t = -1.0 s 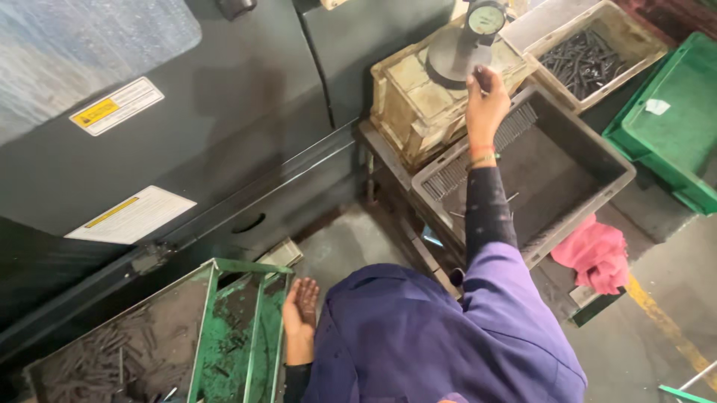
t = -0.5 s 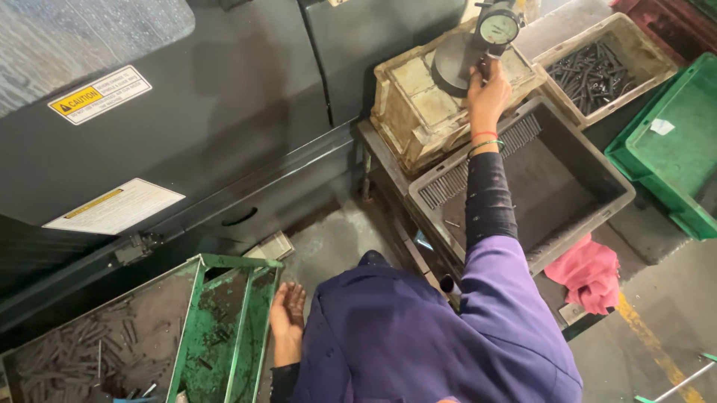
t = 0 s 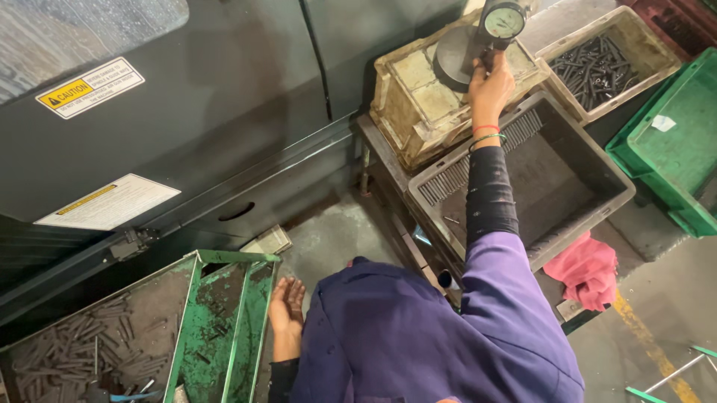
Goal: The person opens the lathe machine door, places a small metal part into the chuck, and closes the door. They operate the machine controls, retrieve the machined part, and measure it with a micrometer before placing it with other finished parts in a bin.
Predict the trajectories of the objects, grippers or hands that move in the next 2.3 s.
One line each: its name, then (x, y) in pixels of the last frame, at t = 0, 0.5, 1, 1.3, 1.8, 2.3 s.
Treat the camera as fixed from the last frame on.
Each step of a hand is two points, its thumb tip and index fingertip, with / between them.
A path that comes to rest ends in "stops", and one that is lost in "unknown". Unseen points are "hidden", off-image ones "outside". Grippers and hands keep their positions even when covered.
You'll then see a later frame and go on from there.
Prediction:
small dark metal pin: (487, 59) (488, 60) (530, 161) (500, 161) hidden hidden
left hand: (283, 282)/(284, 274) (285, 284)/(286, 277) (288, 278)/(290, 269) (300, 267)/(301, 259) (302, 272)/(305, 266) (292, 306)/(290, 297)
right hand: (479, 63)/(489, 50) (479, 60)/(490, 49) (522, 155)/(533, 147) (495, 162)/(499, 154) (483, 156)/(484, 150) (403, 160)/(412, 159)

